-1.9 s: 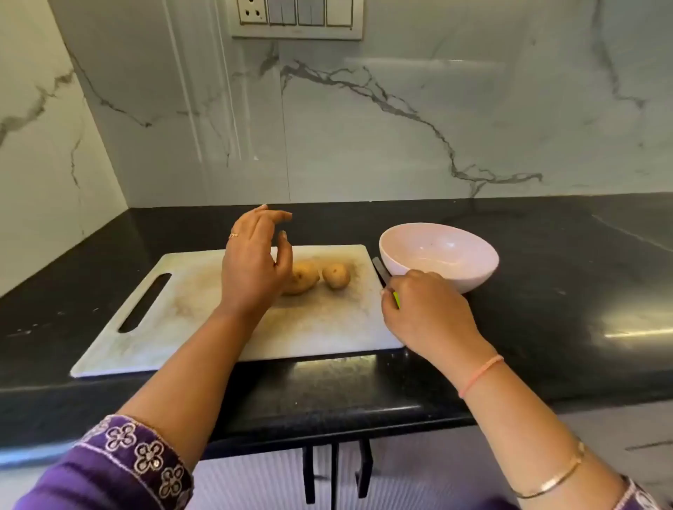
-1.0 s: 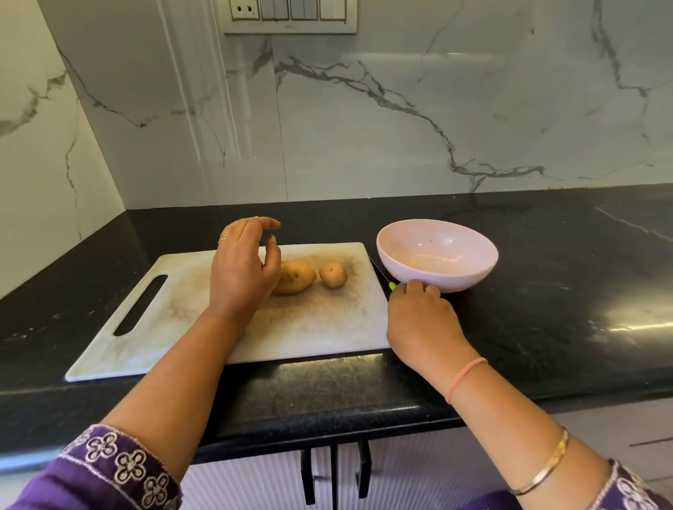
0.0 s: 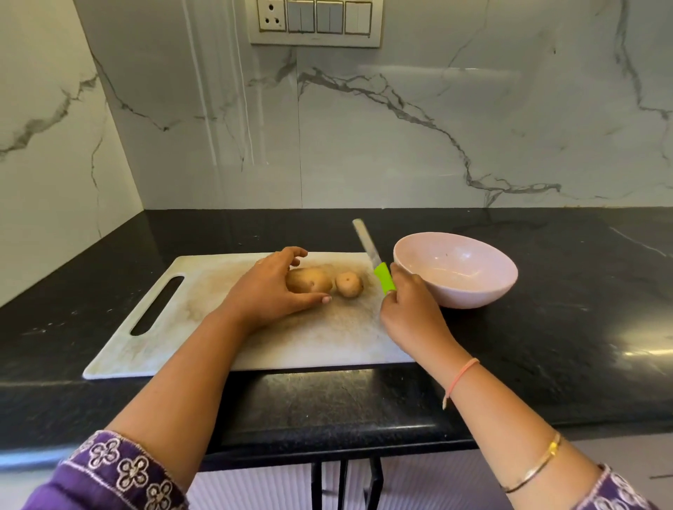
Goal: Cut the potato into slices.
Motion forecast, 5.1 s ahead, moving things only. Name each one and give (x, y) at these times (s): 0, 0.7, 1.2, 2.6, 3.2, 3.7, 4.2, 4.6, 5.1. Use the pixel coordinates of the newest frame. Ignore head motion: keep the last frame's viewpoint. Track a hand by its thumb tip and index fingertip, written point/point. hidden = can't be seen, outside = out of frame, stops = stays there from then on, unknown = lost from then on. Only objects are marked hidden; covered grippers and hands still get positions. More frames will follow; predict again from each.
green-handled knife: (380, 267) (366, 260) (369, 258) (374, 271) (373, 267) (364, 272) stops
large oval potato: (308, 281) (266, 266) stops
small potato: (349, 284) (349, 284) (347, 278) (340, 273) stops
left hand: (329, 294)/(309, 252) (287, 279)/(272, 247) (353, 297)/(356, 266) (345, 288)/(335, 258) (350, 283)/(352, 256) (346, 277)/(341, 254) (344, 279)/(340, 258) (347, 276)/(342, 255) (349, 280)/(344, 261)
right hand: (388, 293)/(382, 271) (369, 272)/(371, 288) (367, 269)/(369, 285) (379, 284)/(371, 288) (379, 275)/(368, 268) (368, 281)/(369, 249) stops

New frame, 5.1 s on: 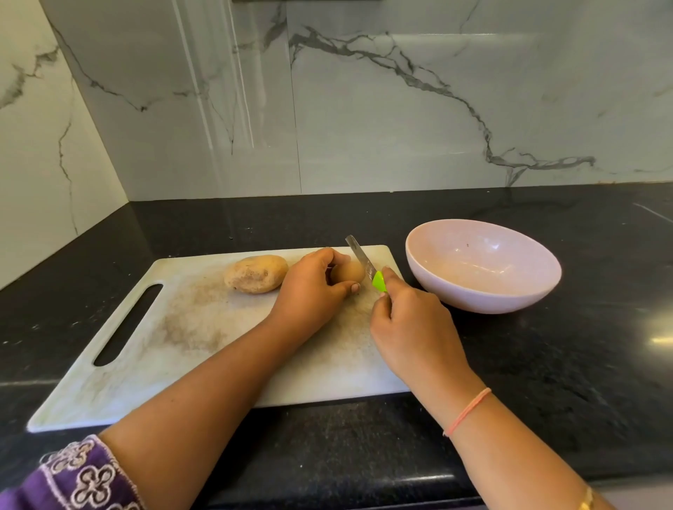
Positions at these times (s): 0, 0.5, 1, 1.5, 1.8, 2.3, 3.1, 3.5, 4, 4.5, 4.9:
green-handled knife: (376, 277) (378, 277) (378, 287) (382, 300) (387, 282) (373, 276) (376, 292) (376, 276) (373, 286) (388, 301) (384, 287)
right hand: (379, 283)/(382, 248) (379, 285)/(382, 245) (377, 296)/(380, 258) (383, 306)/(379, 267) (394, 290)/(391, 255) (375, 284)/(374, 250) (366, 300)/(372, 311) (378, 281)/(386, 285) (363, 297)/(368, 301) (388, 303)/(386, 291) (386, 289)/(385, 256)

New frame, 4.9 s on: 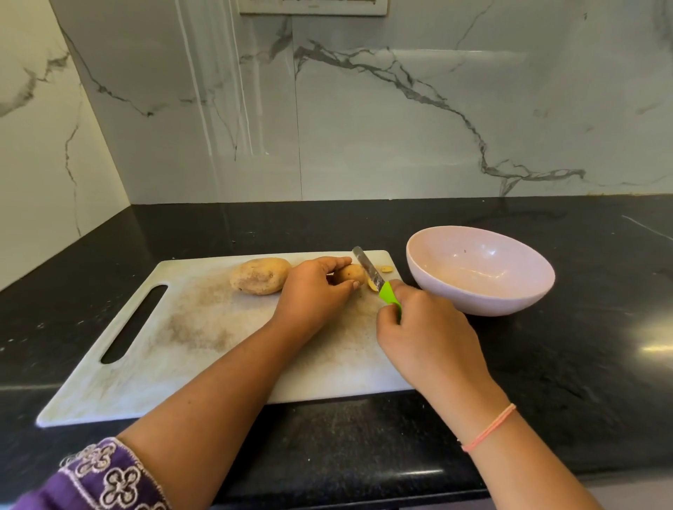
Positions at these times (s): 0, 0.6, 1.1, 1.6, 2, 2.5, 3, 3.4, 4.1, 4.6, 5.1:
green-handled knife: (384, 287) (370, 275) (369, 282) (370, 296) (387, 305) (376, 278) (362, 272) (363, 284) (367, 297) (391, 287) (370, 284)
right hand: (386, 289)/(385, 258) (365, 274)/(373, 285) (361, 290)/(365, 289) (364, 303)/(364, 292) (388, 307)/(381, 290) (380, 278)/(375, 254) (359, 272)/(360, 251) (360, 289)/(363, 285) (358, 304)/(368, 311) (397, 291)/(386, 274) (373, 282)/(370, 275)

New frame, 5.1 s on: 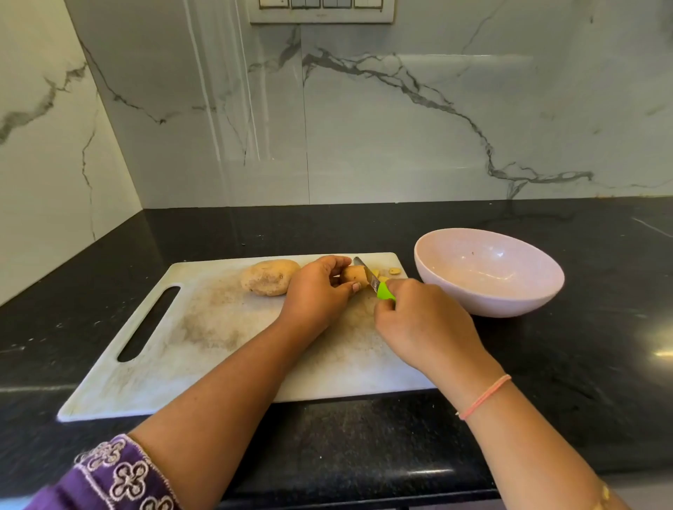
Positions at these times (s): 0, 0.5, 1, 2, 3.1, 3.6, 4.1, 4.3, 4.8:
green-handled knife: (381, 287) (383, 286) (372, 276) (364, 291) (368, 299) (393, 288) (364, 276) (365, 277) (360, 285)
right hand: (383, 285)/(381, 278) (387, 289)/(380, 271) (372, 277)/(369, 282) (359, 292)/(363, 298) (356, 308)/(366, 309) (393, 293)/(384, 274) (366, 274)/(362, 260) (363, 276)/(364, 274) (352, 292)/(357, 273)

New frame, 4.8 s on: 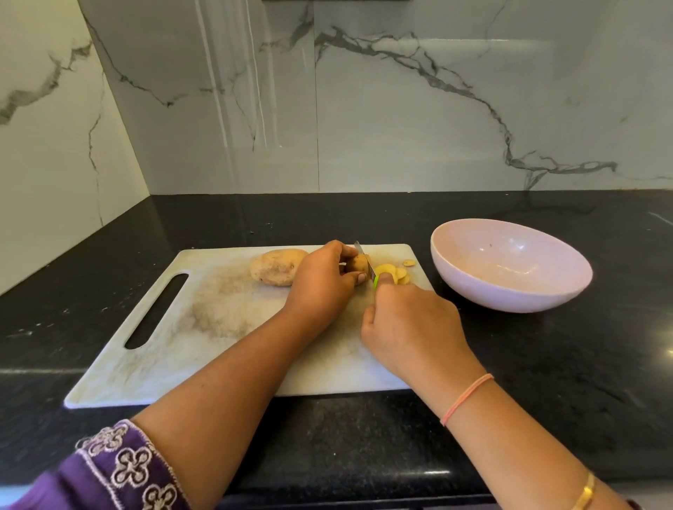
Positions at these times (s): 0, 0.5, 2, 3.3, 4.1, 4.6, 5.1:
green-handled knife: (375, 280) (376, 284) (412, 292) (381, 268) (375, 267) (375, 279) (374, 291)
right hand: (368, 286)/(372, 267) (372, 286)/(381, 291) (412, 296)/(404, 289) (382, 269)/(379, 266) (374, 263)/(371, 254) (370, 276)/(372, 272) (369, 302)/(372, 255)

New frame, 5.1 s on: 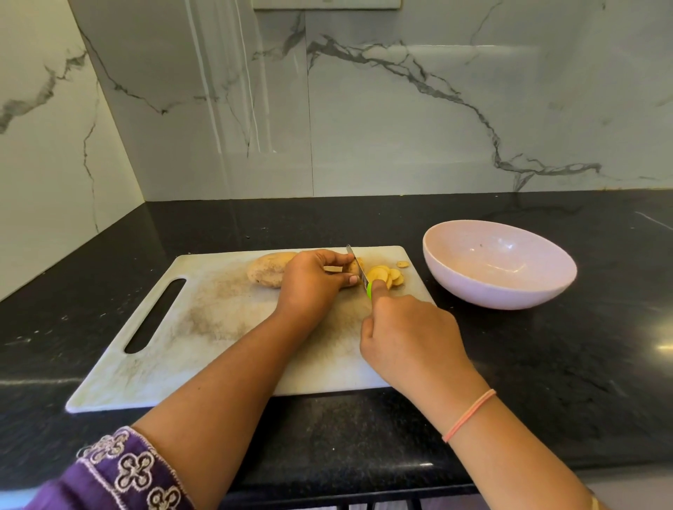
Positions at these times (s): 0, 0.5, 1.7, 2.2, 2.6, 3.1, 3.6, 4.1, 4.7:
green-handled knife: (368, 288) (365, 281) (365, 282) (373, 293) (373, 292) (399, 302) (394, 299) (392, 285) (375, 276)
right hand: (363, 298)/(366, 253) (360, 281)/(364, 283) (357, 296)/(363, 296) (370, 296)/(370, 289) (372, 294)/(369, 284) (402, 303)/(398, 297) (393, 298)/(392, 293) (392, 285)/(389, 272) (378, 277)/(376, 272)

